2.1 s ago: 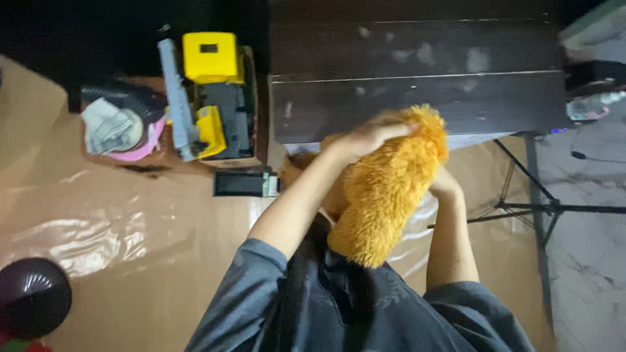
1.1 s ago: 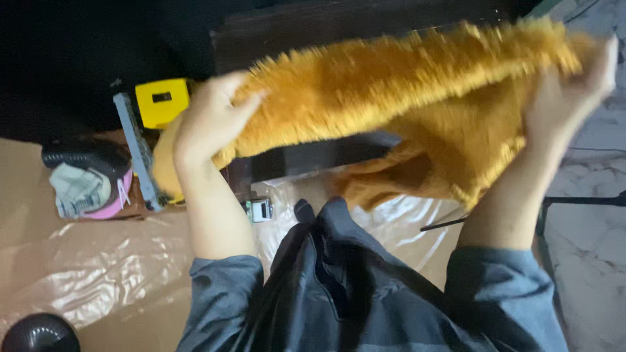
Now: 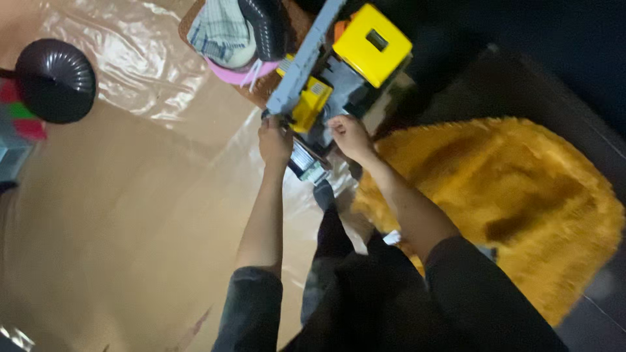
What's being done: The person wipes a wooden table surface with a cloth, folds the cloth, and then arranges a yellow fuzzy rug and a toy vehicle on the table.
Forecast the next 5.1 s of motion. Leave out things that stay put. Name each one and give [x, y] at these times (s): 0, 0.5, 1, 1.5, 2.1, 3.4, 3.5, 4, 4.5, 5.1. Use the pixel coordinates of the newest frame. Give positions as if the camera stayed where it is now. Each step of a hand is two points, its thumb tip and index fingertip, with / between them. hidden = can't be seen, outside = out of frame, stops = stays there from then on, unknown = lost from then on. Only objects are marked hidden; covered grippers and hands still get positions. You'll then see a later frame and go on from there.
yellow fuzzy rug: [509, 200] [509, 200] [509, 200] [509, 200] [509, 200] [604, 282] [620, 288] [575, 290] [599, 312] [588, 317]
yellow toy crane truck: [335, 76] [334, 78] [340, 77] [340, 81] [381, 113] stops
left hand: [289, 132]/[280, 119] [285, 119]/[270, 100] [306, 141]/[291, 119] [306, 146]/[283, 120] [398, 194]/[394, 168] outside outside outside [606, 291]/outside outside/[578, 348]
right hand: [332, 131]/[333, 124] [294, 76]/[311, 68] [321, 107]/[335, 94] [322, 117]/[351, 104] [447, 178]/[451, 171] outside outside [577, 321]/[597, 320] outside outside

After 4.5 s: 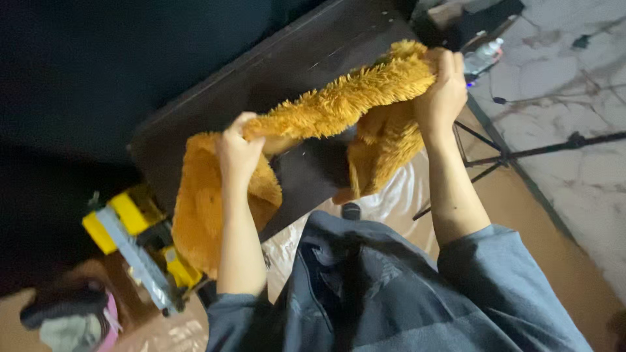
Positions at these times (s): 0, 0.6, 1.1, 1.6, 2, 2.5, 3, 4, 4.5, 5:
yellow fuzzy rug: [313, 117] [329, 117] [372, 123] [373, 140] [366, 140] [342, 103] [322, 123] [344, 111] [272, 82] [311, 77]
left hand: [256, 136]/[255, 117] [384, 130]/[374, 120] [455, 89]/[429, 82] [414, 105]/[392, 98] [397, 102]/[377, 95] [396, 47]/[378, 43] [372, 91]/[354, 87] [254, 196]/[234, 193] [156, 205]/[120, 210] [250, 181]/[236, 179]
right hand: [429, 75]/[429, 58] [442, 92]/[457, 70] [493, 136]/[500, 99] [463, 153]/[468, 110] [442, 156]/[435, 125] [449, 102]/[446, 61] [431, 117]/[419, 100] [287, 125]/[282, 109] [188, 93]/[179, 79] [298, 120]/[303, 109]

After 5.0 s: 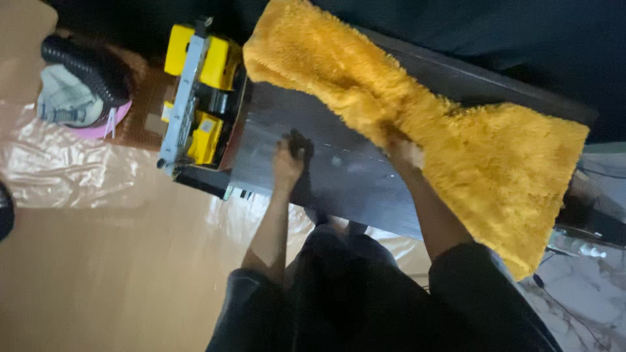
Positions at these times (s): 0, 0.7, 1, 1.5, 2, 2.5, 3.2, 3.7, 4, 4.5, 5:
yellow fuzzy rug: [421, 122] [407, 154] [408, 145] [395, 142] [390, 128] [392, 132] [403, 150] [400, 171] [404, 169] [400, 177] [400, 177]
left hand: [301, 151]/[292, 139] [319, 152]/[334, 143] [294, 192]/[284, 178] [271, 187]/[275, 176] [267, 180]/[268, 170] [261, 175]/[268, 167] [243, 185]/[243, 178] [234, 188]/[231, 176] [227, 193]/[222, 186] [392, 173]/[391, 149] [444, 162]/[428, 138]
right hand: [384, 146]/[395, 141] [413, 129]/[430, 107] [429, 85]/[448, 63] [315, 106]/[316, 85] [306, 41]/[315, 19] [297, 25]/[296, 23] [349, 81]/[361, 60] [342, 98]/[351, 87] [355, 53]/[356, 44] [450, 173]/[460, 162] [524, 165]/[561, 163]

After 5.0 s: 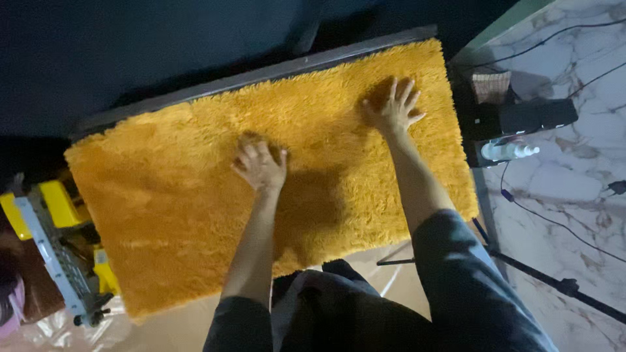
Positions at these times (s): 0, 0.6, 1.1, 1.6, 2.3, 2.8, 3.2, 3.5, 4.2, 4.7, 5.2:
yellow fuzzy rug: [284, 171] [284, 171] [279, 179] [280, 188] [258, 211] [236, 208] [228, 206] [222, 205] [201, 208] [198, 211] [318, 143]
left hand: [284, 149]/[257, 136] [371, 192]/[365, 161] [399, 261]/[402, 235] [388, 224]/[388, 219] [260, 238]/[257, 235] [157, 289]/[146, 290] [158, 287]/[154, 285] [149, 291]/[146, 288] [157, 283]/[149, 288] [136, 285]/[144, 282] [165, 275]/[158, 272]
right hand: [364, 102]/[399, 78] [426, 171]/[445, 154] [472, 239]/[463, 240] [476, 204]/[473, 207] [289, 218]/[286, 210] [194, 271]/[195, 266] [143, 187]/[145, 189] [132, 173]/[133, 156] [104, 160]/[113, 149] [152, 150]/[156, 144] [182, 197]/[173, 185]

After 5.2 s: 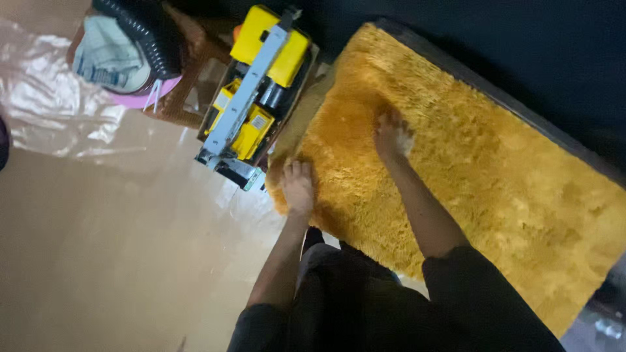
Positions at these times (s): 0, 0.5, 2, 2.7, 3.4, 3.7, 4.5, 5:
yellow fuzzy rug: [445, 171] [445, 171] [420, 173] [431, 193] [440, 200] [444, 198] [469, 189] [469, 189]
left hand: [308, 171]/[306, 163] [345, 189]/[341, 167] [502, 330]/[505, 314] [579, 300]/[600, 280] [608, 309]/[625, 268] [606, 311]/[621, 264] [557, 258]/[563, 232] [451, 213]/[437, 191]
right hand: [376, 126]/[384, 111] [367, 172]/[386, 158] outside outside outside [612, 282]/[593, 273] [567, 248]/[589, 234] [465, 199]/[471, 176]

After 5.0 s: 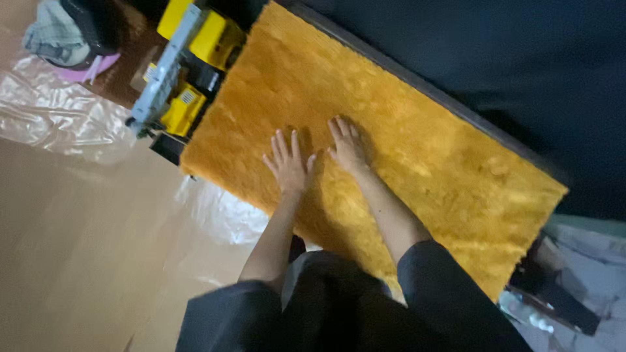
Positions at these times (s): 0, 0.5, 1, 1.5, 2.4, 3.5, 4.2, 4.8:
yellow fuzzy rug: [367, 152] [367, 152] [346, 130] [328, 128] [357, 174] [340, 174] [353, 164] [333, 180]
left hand: [313, 158]/[293, 134] [252, 133]/[224, 116] [256, 138]/[226, 111] [258, 138]/[229, 110] [274, 209]/[280, 200] [196, 175]/[201, 173] [202, 152]/[212, 159] [242, 197]/[244, 181]
right hand: [331, 146]/[333, 122] [301, 81]/[302, 79] [274, 24]/[276, 20] [285, 46]/[286, 40] [295, 232]/[306, 215] [247, 197]/[248, 194] [266, 192]/[266, 193] [253, 201]/[259, 190]

